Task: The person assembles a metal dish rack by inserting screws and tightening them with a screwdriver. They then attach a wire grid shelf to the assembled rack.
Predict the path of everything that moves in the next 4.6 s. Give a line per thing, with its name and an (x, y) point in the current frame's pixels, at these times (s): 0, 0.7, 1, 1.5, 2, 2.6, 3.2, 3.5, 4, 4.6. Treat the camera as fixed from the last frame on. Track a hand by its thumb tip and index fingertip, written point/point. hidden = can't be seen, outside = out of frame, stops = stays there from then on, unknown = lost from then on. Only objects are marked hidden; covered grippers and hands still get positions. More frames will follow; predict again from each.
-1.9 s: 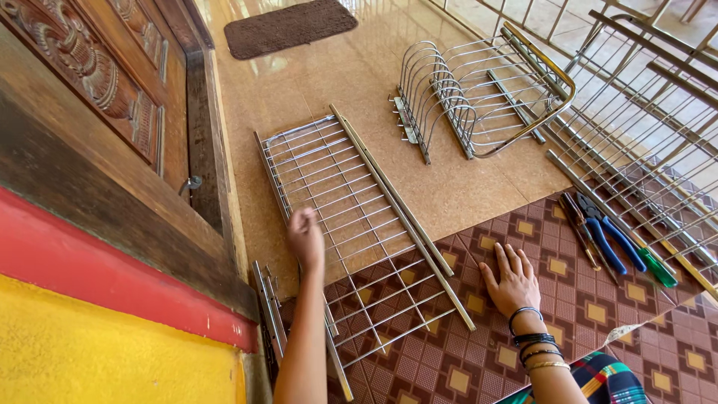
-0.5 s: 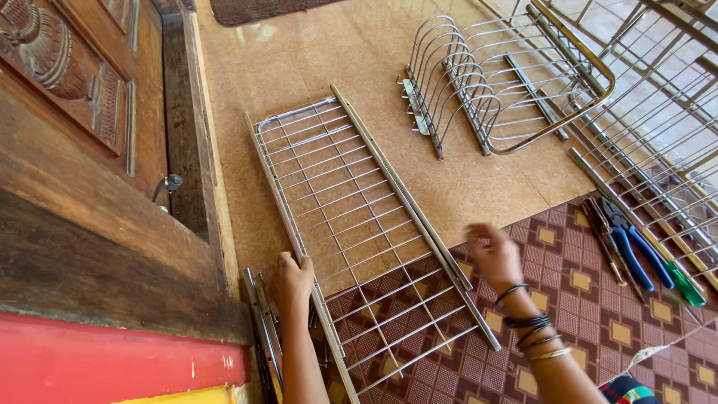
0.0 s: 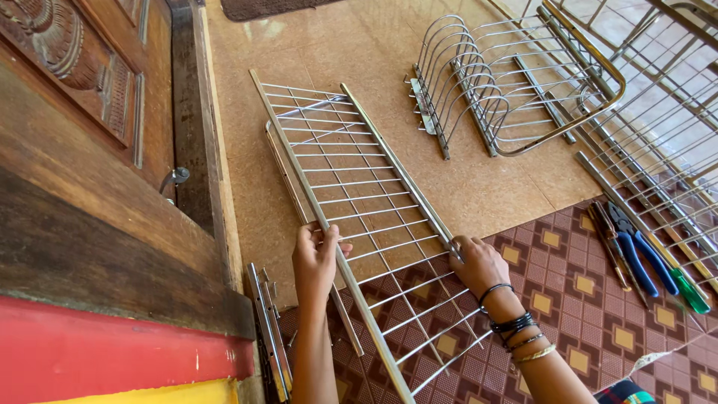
flat wire grid shelf: (370, 230) (394, 222) (410, 215) (429, 211) (427, 209) (426, 210) (425, 210) (423, 205) (420, 202) (434, 205)
U-shaped chrome tube frame: (353, 208) (353, 208) (353, 208) (353, 208) (359, 218) (356, 224) (296, 222) (273, 249) (236, 258) (262, 269)
left hand: (333, 226)/(329, 228) (371, 231)/(366, 231) (393, 233)/(384, 222) (340, 246)/(304, 244) (325, 252)/(296, 253) (316, 248)/(299, 253) (257, 234)/(278, 247) (259, 236)/(267, 257) (246, 243)/(257, 265) (251, 252)/(265, 267)
right hand: (452, 256)/(455, 243) (479, 255)/(480, 236) (472, 273)/(470, 248) (431, 305)/(433, 270) (445, 303)/(444, 271) (449, 303)/(447, 272) (438, 304)/(438, 274) (441, 296)/(439, 270) (445, 293)/(442, 269) (444, 291)/(437, 266)

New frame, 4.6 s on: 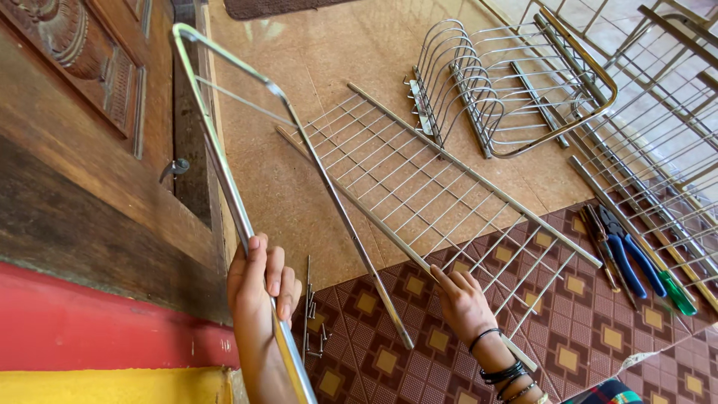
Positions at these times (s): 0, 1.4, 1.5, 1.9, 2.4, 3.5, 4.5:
U-shaped chrome tube frame: (294, 213) (441, 217) (439, 217) (426, 215) (428, 213) (438, 217) (442, 214)
thin metal rod: (306, 305) (306, 305) (306, 305) (308, 297) (311, 289) (459, 239) (482, 186)
left hand: (254, 239)/(268, 254) (386, 240)/(376, 252) (385, 239)/(380, 252) (324, 251)/(305, 262) (315, 260)/(300, 265) (454, 260)/(449, 244) (390, 244)/(385, 246)
right hand: (439, 289)/(433, 264) (525, 230)/(527, 224) (512, 235)/(515, 221) (397, 269)/(394, 262) (400, 268)/(404, 248) (421, 322)/(412, 319) (462, 213)/(455, 219)

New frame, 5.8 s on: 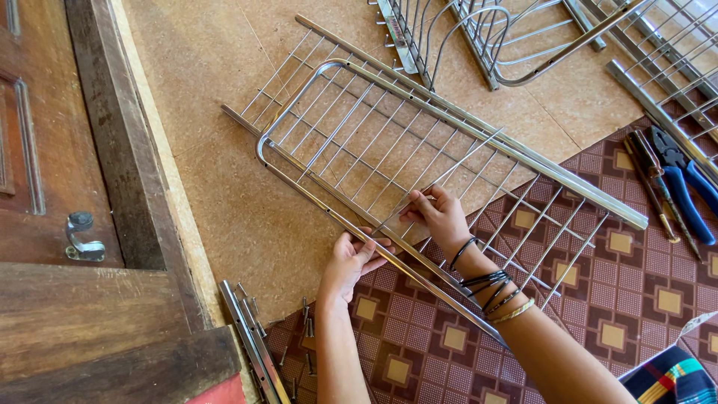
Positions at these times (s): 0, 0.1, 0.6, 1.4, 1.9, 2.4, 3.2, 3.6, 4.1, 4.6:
U-shaped chrome tube frame: (426, 189) (426, 189) (428, 188) (429, 194) (428, 194) (432, 192) (438, 189) (439, 189) (435, 188) (410, 196)
thin metal rod: (438, 182) (435, 180) (425, 179) (415, 175) (414, 179) (415, 179) (418, 173) (418, 175) (407, 172) (392, 175)
left hand: (373, 238)/(374, 232) (373, 238)/(375, 232) (368, 233)/(377, 238) (368, 229)/(372, 241) (366, 230)/(372, 240) (367, 229)/(372, 240) (371, 227)/(373, 243) (370, 227)/(372, 244) (360, 226)/(368, 239) (334, 221)/(342, 226)
right hand: (416, 191)/(412, 200) (412, 192)/(410, 201) (401, 194)/(399, 204) (405, 179)/(407, 190) (457, 141)/(448, 117) (459, 134)/(449, 114) (453, 112)/(468, 129) (459, 123)/(470, 133) (440, 154)/(462, 111) (498, 206)/(507, 169)

